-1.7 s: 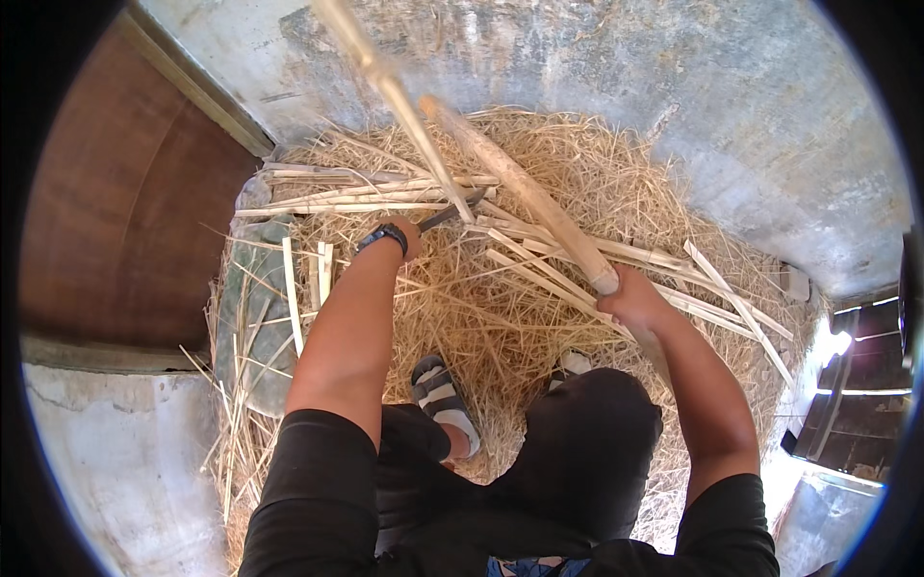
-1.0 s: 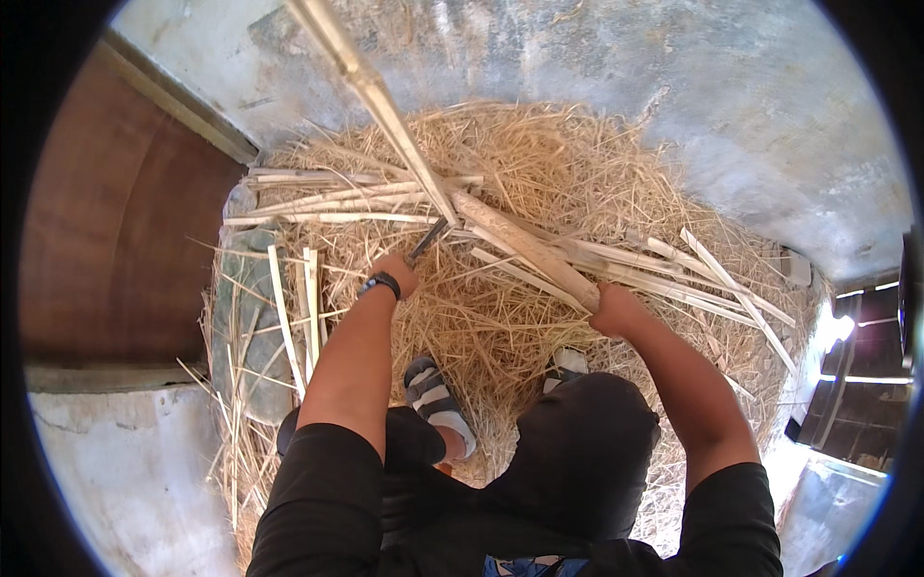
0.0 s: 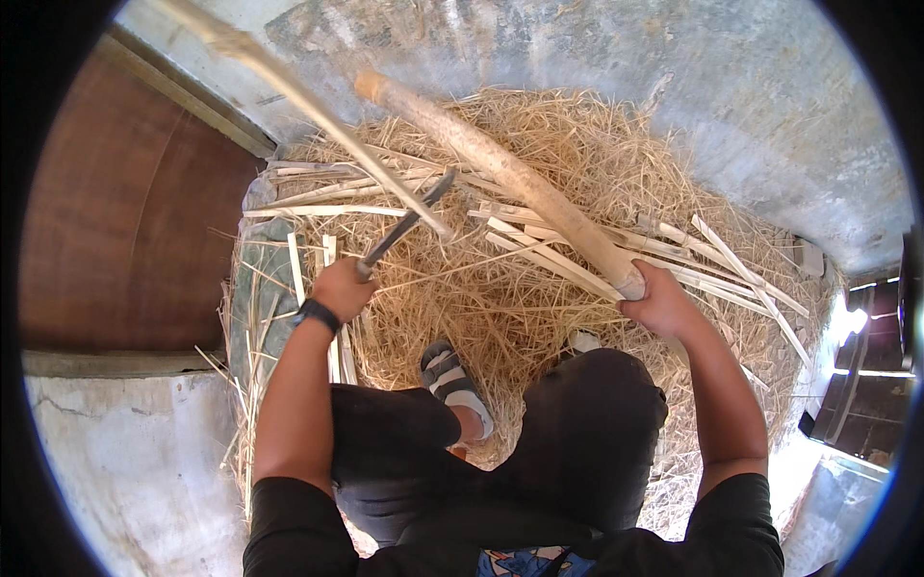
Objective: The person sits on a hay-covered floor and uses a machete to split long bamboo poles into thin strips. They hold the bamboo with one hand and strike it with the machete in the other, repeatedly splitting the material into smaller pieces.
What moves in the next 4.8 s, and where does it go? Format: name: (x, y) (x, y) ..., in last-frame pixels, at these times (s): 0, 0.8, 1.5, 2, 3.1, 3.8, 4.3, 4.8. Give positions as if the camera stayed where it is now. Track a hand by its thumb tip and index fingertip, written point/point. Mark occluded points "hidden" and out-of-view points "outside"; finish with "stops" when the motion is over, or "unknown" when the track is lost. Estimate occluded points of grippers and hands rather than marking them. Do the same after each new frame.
machete: (400, 229) (420, 247) (476, 253) (486, 266) (472, 263) (479, 255) stops
thick wooden club: (513, 176) (587, 170) (601, 212) stops
long thin bamboo strip: (310, 107) (270, 116) (390, 37) (409, 44) (203, 143) (187, 193) (188, 178) (185, 199)
split bamboo pole: (315, 105) (282, 110) (440, 31) (465, 32) (353, 91) (324, 117) (278, 128) (281, 122)
left hand: (377, 281)/(361, 278) (438, 286)/(413, 298) (498, 269)/(499, 290) (379, 166)/(344, 162) (116, 103)/(184, 116) (108, 184)/(157, 180) (114, 168)/(161, 168) (103, 194)/(153, 191)
right hand: (624, 307)/(625, 279) (635, 248)/(651, 224) (483, 312)/(492, 279) (496, 313)/(513, 298) (497, 300)/(504, 285) (507, 285)/(509, 262) (499, 284)/(500, 262) (509, 273)/(508, 260)

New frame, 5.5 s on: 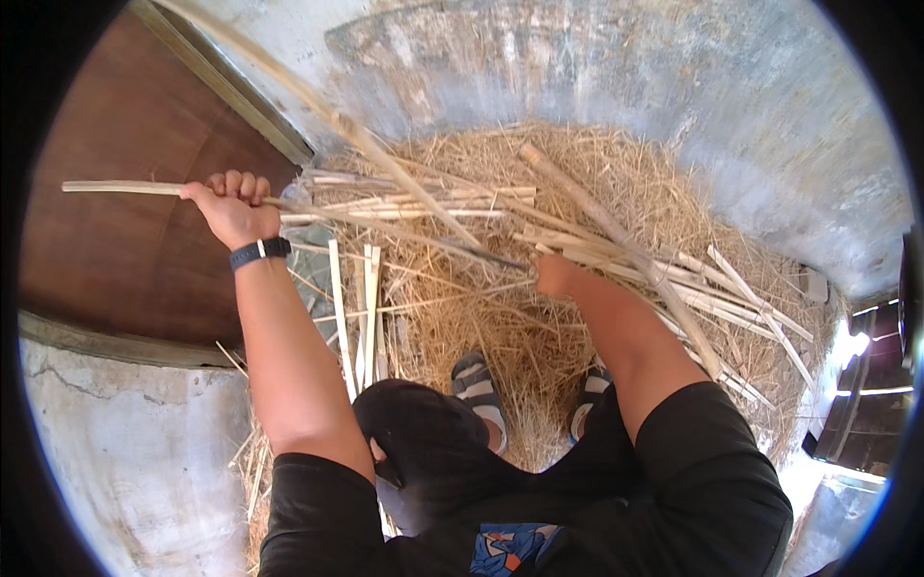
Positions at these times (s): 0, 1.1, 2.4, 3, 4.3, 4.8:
machete: (508, 263) (556, 207) (654, 131) (692, 107) (490, 216) (502, 205)
long thin bamboo strip: (267, 202) (223, 326) (296, 323) (541, 250) (462, 218) (460, 218)
split bamboo pole: (341, 123) (447, 231) stops
left hand: (176, 188)/(222, 190) (65, 436)/(89, 409) (132, 436)/(136, 385) (481, 291)/(453, 246) (407, 279)/(394, 296) (398, 282)/(387, 305)
right hand: (539, 286)/(543, 276) (592, 267)/(591, 247) (581, 186)/(594, 185) (612, 169)/(630, 173) (584, 244)/(596, 228) (581, 243)/(588, 232)

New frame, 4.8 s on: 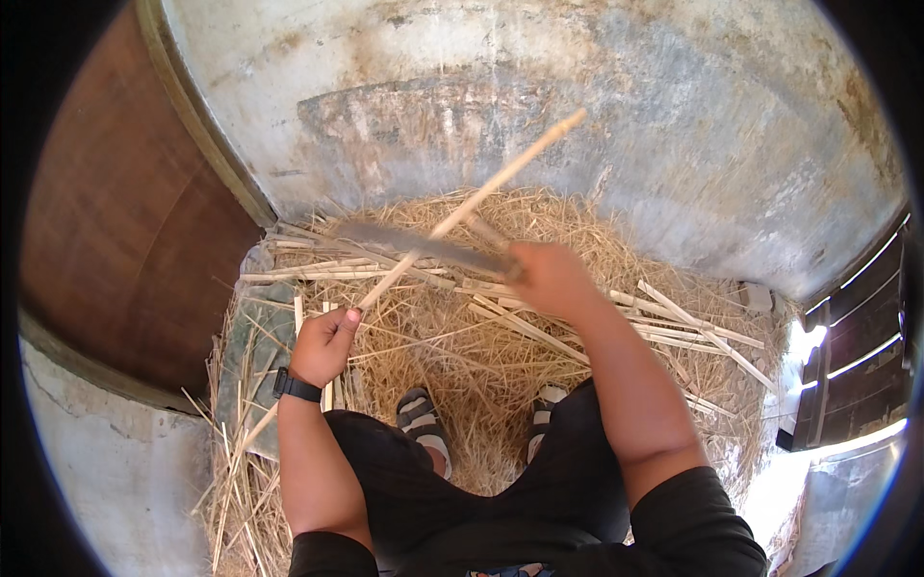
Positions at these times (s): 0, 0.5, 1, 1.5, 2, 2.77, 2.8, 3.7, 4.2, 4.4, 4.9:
machete: (440, 250) (459, 234) (491, 199) (518, 187) (542, 169) (465, 229) (456, 241) (441, 242) (428, 282) (505, 190) (507, 195)
long thin bamboo strip: (407, 261) (385, 257) (391, 280) (396, 280) (392, 263) (398, 240) (397, 244) (331, 305) (332, 339) stops
left hand: (356, 313)/(347, 336) (359, 303)/(342, 318) (376, 308)/(355, 326) (377, 313)/(354, 329) (359, 305)/(345, 318) (351, 294)/(338, 312) (351, 295)/(337, 314) (277, 418)/(276, 432) (280, 437)/(271, 439) (278, 438)/(268, 441) (283, 425)/(274, 431)
right hand: (507, 276)/(513, 267) (519, 273)/(526, 259) (530, 258)/(535, 249) (549, 249)/(553, 240) (559, 235)/(570, 232) (529, 260)/(545, 250) (524, 264)/(539, 252) (513, 275)/(521, 263) (507, 298)/(513, 281) (537, 248)/(548, 238) (556, 248)/(561, 239)

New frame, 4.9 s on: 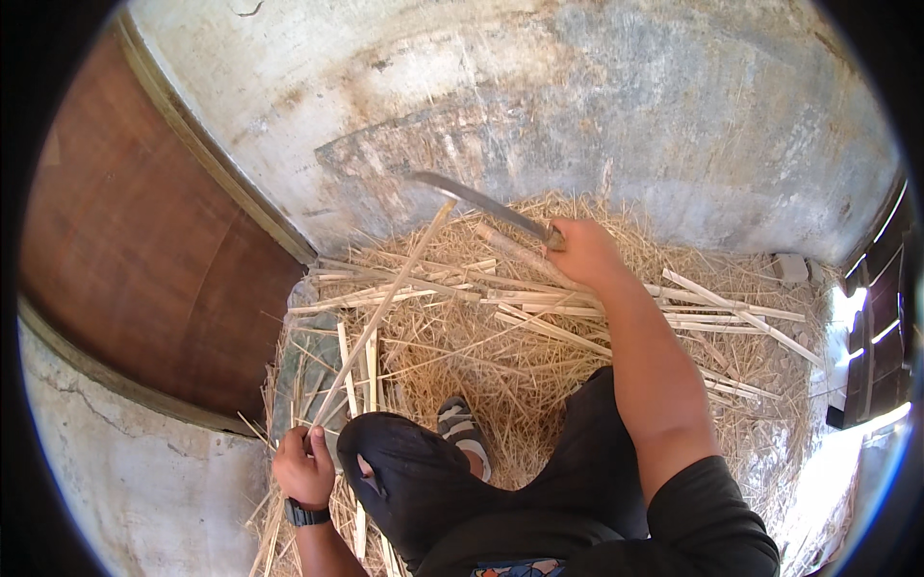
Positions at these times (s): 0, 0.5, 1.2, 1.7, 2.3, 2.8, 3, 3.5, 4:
machete: (495, 208) (476, 195) (442, 254) (484, 214) (486, 222) (460, 203) (450, 225) (487, 180) (563, 157)
long thin bamboo strip: (354, 355) (355, 317) (399, 282) (406, 281) (413, 278) (300, 283) (309, 244) (333, 161) (514, 166)
left hand: (316, 428)/(309, 435) (324, 385)/(317, 382) (389, 329)/(381, 325) (399, 331)/(386, 327) (400, 329)/(387, 310) (365, 289)/(360, 290) (377, 268)/(373, 261) (362, 234)/(343, 191) (517, 302)/(524, 299)
right hand: (548, 249)/(553, 240) (530, 247)/(546, 231) (493, 306)/(501, 295) (510, 290)/(519, 279) (512, 288)/(518, 276) (508, 273)/(519, 249) (501, 295)/(500, 275) (494, 270)/(507, 259) (512, 229)/(521, 228)

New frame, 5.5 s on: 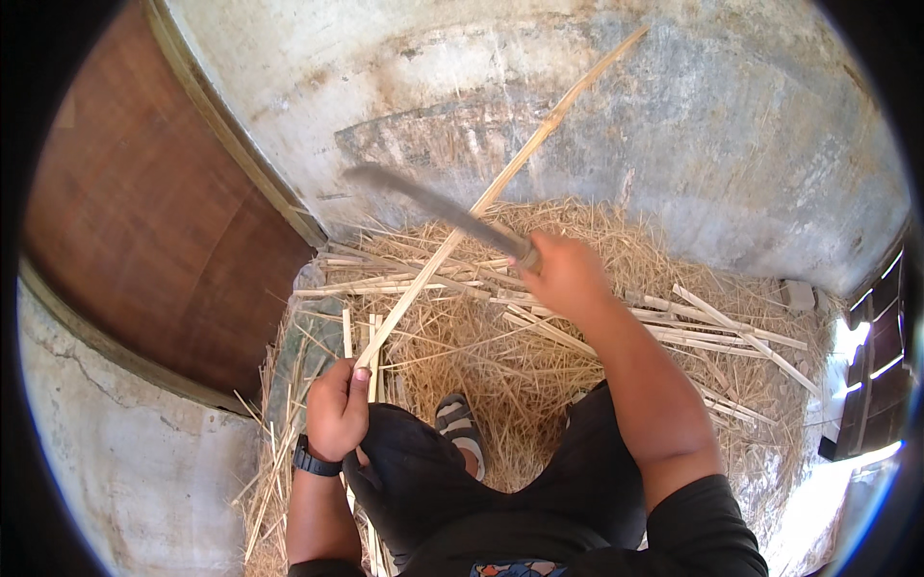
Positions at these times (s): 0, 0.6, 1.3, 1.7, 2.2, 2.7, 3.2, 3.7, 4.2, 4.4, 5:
machete: (455, 215) (413, 282) (401, 321) (407, 310) (410, 333) (403, 344) (455, 225) (500, 196) (464, 247) (419, 305) (532, 190)
long thin bamboo strip: (484, 202) (479, 211) (481, 215) (471, 232) (460, 253) (447, 242) (429, 243) (433, 253) (438, 269) (434, 274) (423, 291)
left hand: (363, 370)/(363, 375) (354, 387)/(347, 379) (355, 398)/(358, 401) (358, 414)/(363, 428) (337, 438)/(334, 445) (322, 450)/(313, 448) (303, 459)/(293, 458) (292, 458)/(285, 457) (292, 459)/(286, 459) (291, 467)/(285, 466) (272, 471)/(267, 470)
right hand: (524, 265)/(528, 255) (501, 305)/(503, 288) (487, 310)/(486, 298) (492, 311)/(494, 298) (489, 318)/(492, 302) (489, 316)/(487, 303) (518, 272)/(527, 257) (542, 256)/(545, 242) (536, 278)/(534, 264) (508, 296)/(502, 284) (552, 247)/(558, 241)

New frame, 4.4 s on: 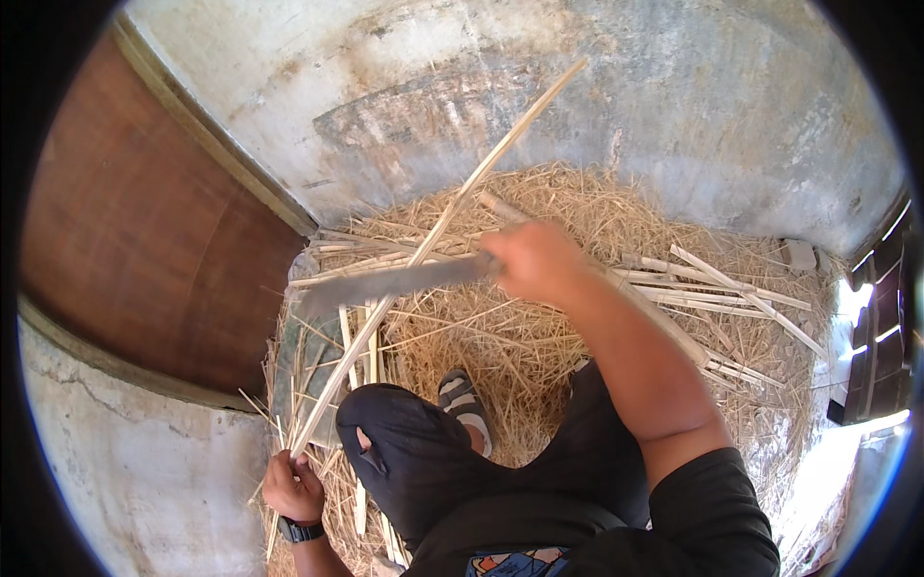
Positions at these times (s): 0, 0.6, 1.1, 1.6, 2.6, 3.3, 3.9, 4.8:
machete: (411, 278) (522, 154) (431, 232) (486, 169) (404, 238) (394, 341) (468, 176) (497, 157)
long thin bamboo strip: (426, 247) (416, 265) (426, 256) (413, 249) (419, 206) (444, 205) (434, 246) (404, 221)
left hand: (296, 456)/(290, 455) (277, 462)/(272, 461) (288, 459)/(282, 458) (284, 458)/(278, 458) (380, 427)/(359, 427) (375, 436)/(357, 442) (325, 461)/(328, 477) (301, 472)/(306, 483)
right hand: (502, 263)/(495, 251) (546, 210)/(553, 204) (510, 253)/(510, 242) (533, 226)/(539, 210) (493, 271)/(489, 262) (471, 302)/(466, 289) (526, 231)/(530, 219) (543, 216)/(549, 209)

